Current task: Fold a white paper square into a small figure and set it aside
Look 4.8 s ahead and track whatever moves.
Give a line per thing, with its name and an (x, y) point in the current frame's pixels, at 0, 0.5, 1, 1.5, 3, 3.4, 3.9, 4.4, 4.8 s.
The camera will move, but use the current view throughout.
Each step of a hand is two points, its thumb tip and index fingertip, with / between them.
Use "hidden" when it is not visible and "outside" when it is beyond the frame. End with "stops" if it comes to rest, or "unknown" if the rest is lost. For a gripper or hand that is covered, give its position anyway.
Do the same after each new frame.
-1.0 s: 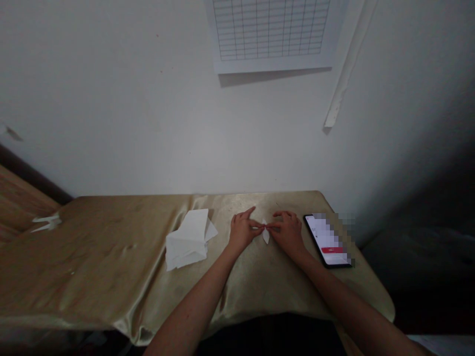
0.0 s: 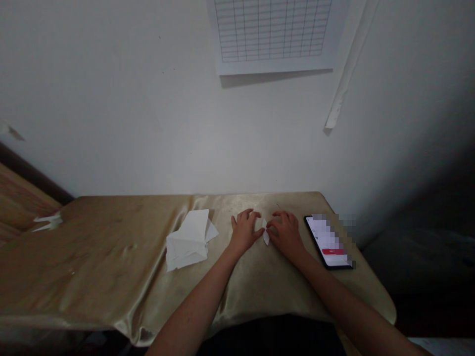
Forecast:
left hand: (262, 231)/(261, 218) (263, 231)/(264, 226) (264, 231)/(265, 219) (264, 230)/(267, 222) (260, 226)/(260, 224) (263, 229)/(262, 222) (264, 231)/(263, 222) (264, 231)/(263, 224) (264, 238)/(265, 227)

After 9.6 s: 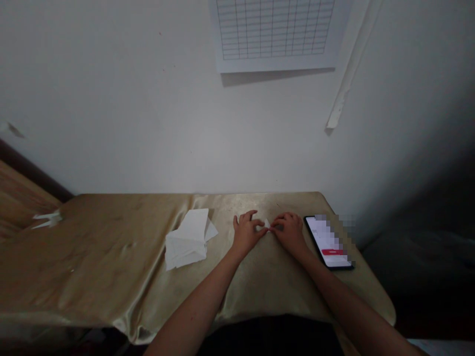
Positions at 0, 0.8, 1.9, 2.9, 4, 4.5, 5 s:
left hand: (266, 230)/(265, 227) (267, 230)/(266, 225) (267, 229)/(265, 225) (266, 228)/(265, 223) (265, 228)/(263, 216) (267, 229)/(269, 222) (264, 228)/(268, 217)

